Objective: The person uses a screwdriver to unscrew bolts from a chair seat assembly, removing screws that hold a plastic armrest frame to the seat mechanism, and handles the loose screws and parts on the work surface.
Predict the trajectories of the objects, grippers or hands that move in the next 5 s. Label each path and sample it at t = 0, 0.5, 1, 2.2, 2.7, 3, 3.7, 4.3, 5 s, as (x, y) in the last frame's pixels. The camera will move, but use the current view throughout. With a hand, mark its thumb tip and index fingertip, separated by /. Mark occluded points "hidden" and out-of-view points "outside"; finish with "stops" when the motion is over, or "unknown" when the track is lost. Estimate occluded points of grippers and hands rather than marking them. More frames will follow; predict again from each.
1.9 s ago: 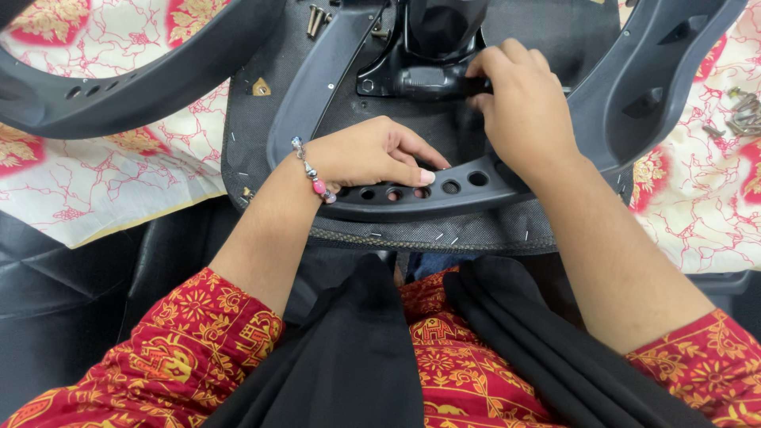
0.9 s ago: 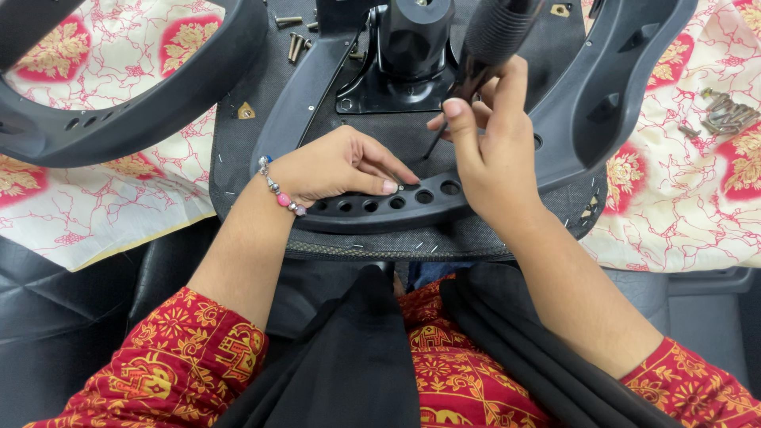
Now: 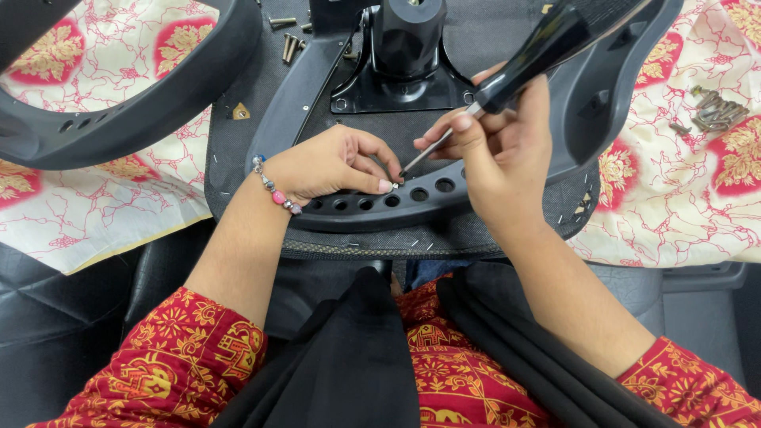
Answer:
black-handled screwdriver: (531, 59) (501, 68) (414, 67) (411, 61) (399, 54) (402, 59) (373, 65) (415, 64) (404, 76)
left hand: (385, 191)/(399, 179) (385, 191)/(395, 179) (387, 189)/(400, 172) (392, 186)/(385, 194) (392, 190)/(381, 202) (388, 203)/(387, 204) (391, 196)/(403, 179) (390, 199)/(402, 193) (398, 201)/(409, 190)
right hand: (461, 110)/(485, 81) (435, 127)/(455, 93) (397, 144)/(416, 105) (384, 139)/(422, 64) (382, 119)/(375, 86) (379, 144)/(378, 115) (423, 103)/(352, 112) (383, 120)/(398, 112) (356, 147)/(376, 167)

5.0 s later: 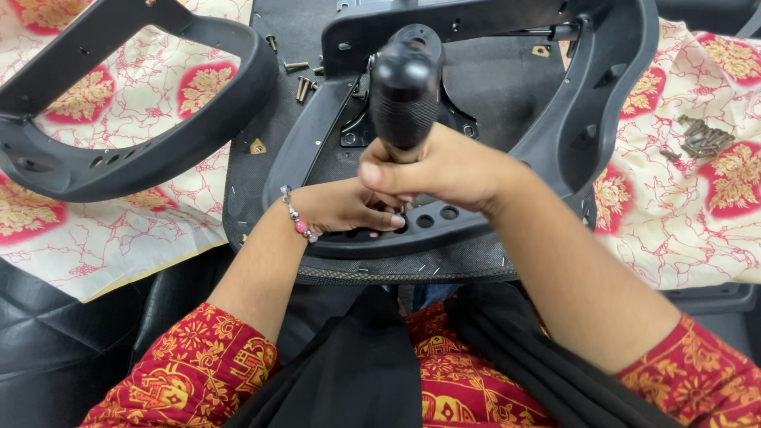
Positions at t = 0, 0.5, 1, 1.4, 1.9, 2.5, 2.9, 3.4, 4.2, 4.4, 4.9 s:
black-handled screwdriver: (404, 114) (405, 142) (407, 110) (382, 110) (384, 109) (354, 131) (385, 87) (372, 98) (395, 108) (432, 92) (361, 109)
left hand: (400, 223)/(411, 213) (396, 231)/(408, 218) (404, 226)/(399, 222) (394, 231)/(420, 204) (394, 228)/(401, 221) (396, 230)/(392, 225) (402, 236)/(406, 233) (395, 239)/(407, 223) (396, 222)/(411, 203) (401, 225)/(396, 227) (400, 223)/(403, 221)
right hand: (362, 178)/(380, 194) (353, 158)/(372, 196) (398, 175)/(376, 165) (369, 172)/(380, 153) (363, 170)/(364, 154) (367, 182)/(363, 177) (370, 162)/(392, 155) (361, 163)/(367, 146) (388, 160)/(388, 153) (398, 145)/(406, 148) (351, 154)/(376, 153)

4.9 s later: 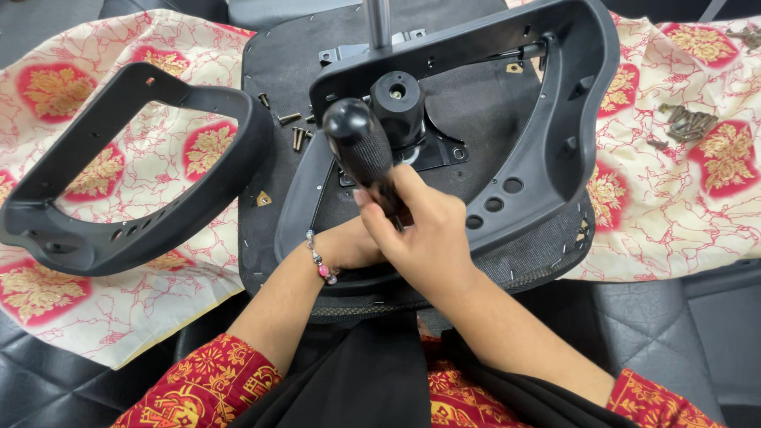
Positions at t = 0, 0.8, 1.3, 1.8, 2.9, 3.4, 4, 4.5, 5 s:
black-handled screwdriver: (364, 155) (393, 162) (431, 148) (395, 150) (430, 148) (398, 149) (417, 143) (392, 173) (361, 193)
gray plastic armrest frame: (531, 190) (522, 186) (532, 198) (540, 147) (525, 194) stops
left hand: (411, 248)/(413, 245) (444, 287)/(409, 238) (429, 272)/(416, 246) (450, 282)/(411, 245) (443, 284)/(398, 255) (448, 284)/(403, 253) (432, 279)/(412, 245) (442, 280)/(406, 255) (418, 263)/(412, 248)
right hand: (360, 196)/(383, 191) (357, 230)/(365, 239) (391, 163)/(406, 211) (387, 215)/(368, 211) (419, 195)/(386, 173) (397, 223)/(388, 210) (390, 206)/(405, 145) (398, 228)/(390, 207) (372, 234)/(390, 220)

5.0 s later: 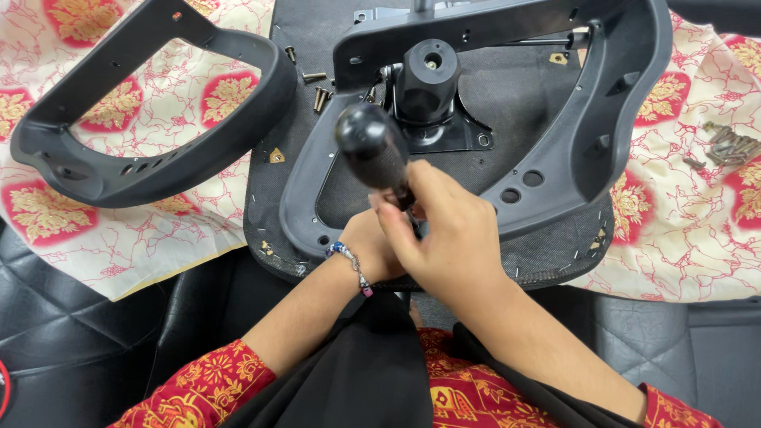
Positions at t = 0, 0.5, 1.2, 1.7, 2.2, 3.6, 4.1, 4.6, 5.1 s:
black-handled screwdriver: (377, 157) (421, 112) (379, 118) (368, 141) (398, 136) (406, 136) (394, 133) (407, 149) (433, 127)
left hand: (424, 243)/(420, 227) (440, 260)/(426, 225) (452, 245)/(416, 215) (429, 236)/(441, 215) (447, 246)/(417, 198) (417, 222)/(429, 221) (443, 223)/(418, 231) (429, 221)/(417, 219) (427, 219)/(419, 211)
right hand: (383, 202)/(404, 190) (391, 182)/(398, 142) (397, 184)/(385, 160) (365, 198)/(402, 171) (400, 195)/(385, 178) (387, 187)/(408, 169) (406, 197)/(377, 171) (416, 205)/(397, 174) (416, 187)/(431, 171)

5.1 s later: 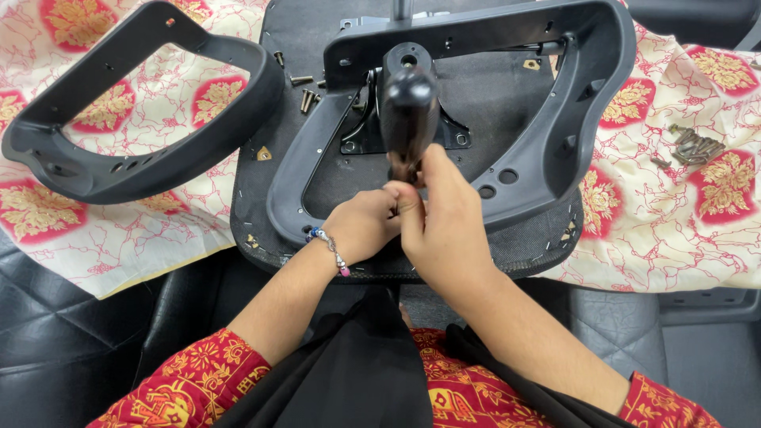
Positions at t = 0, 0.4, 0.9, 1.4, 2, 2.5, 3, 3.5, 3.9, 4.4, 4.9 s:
black-handled screwdriver: (408, 125) (438, 130) (595, 169) (567, 177) (583, 184) (579, 172) (571, 175) (574, 177) (596, 172) (594, 182) (658, 199)
gray plastic armrest frame: (527, 182) (526, 179) (487, 206) (477, 211) (499, 197) (499, 194) (496, 201) (494, 202) (501, 193) (501, 194) (523, 172)
left hand: (409, 218)/(401, 210) (410, 209)/(410, 209) (410, 211)/(401, 225) (408, 203)/(406, 215) (480, 237)/(449, 201) (463, 190)/(447, 208) (465, 193)/(449, 206) (467, 198)/(450, 201) (464, 188)/(455, 196) (469, 170)/(465, 176) (488, 166)/(483, 171)
right hand: (393, 182)/(407, 167) (391, 173)/(418, 148) (515, 161)/(530, 156) (513, 175)/(511, 177) (517, 165)/(541, 163) (508, 160)/(534, 157) (507, 168)/(527, 160) (512, 169)/(534, 161) (523, 161)/(550, 150) (525, 168)/(555, 156) (583, 176)/(633, 171)

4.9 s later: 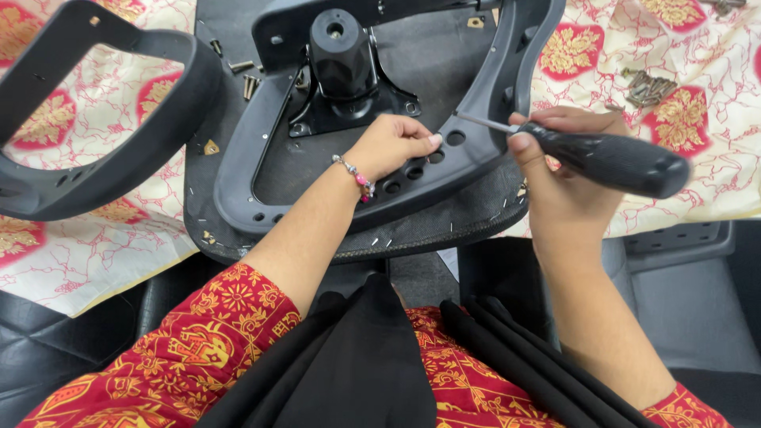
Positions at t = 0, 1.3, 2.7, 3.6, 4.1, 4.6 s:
black-handled screwdriver: (589, 155) (548, 124) (586, 4) (559, 15) (563, 12) (554, 16)
gray plastic armrest frame: (474, 144) (478, 165) (486, 134) (494, 147) stops
left hand: (438, 142)/(436, 147) (462, 141)/(459, 151) (360, 33)/(348, 23) (352, 34)/(355, 39) (355, 31)/(358, 34) (353, 44)/(352, 45)
right hand: (516, 141)/(563, 129) (468, 114)/(511, 104) outside/(547, 1) (510, 17)/(520, 18) (510, 15)/(519, 17) (506, 21)/(516, 19)

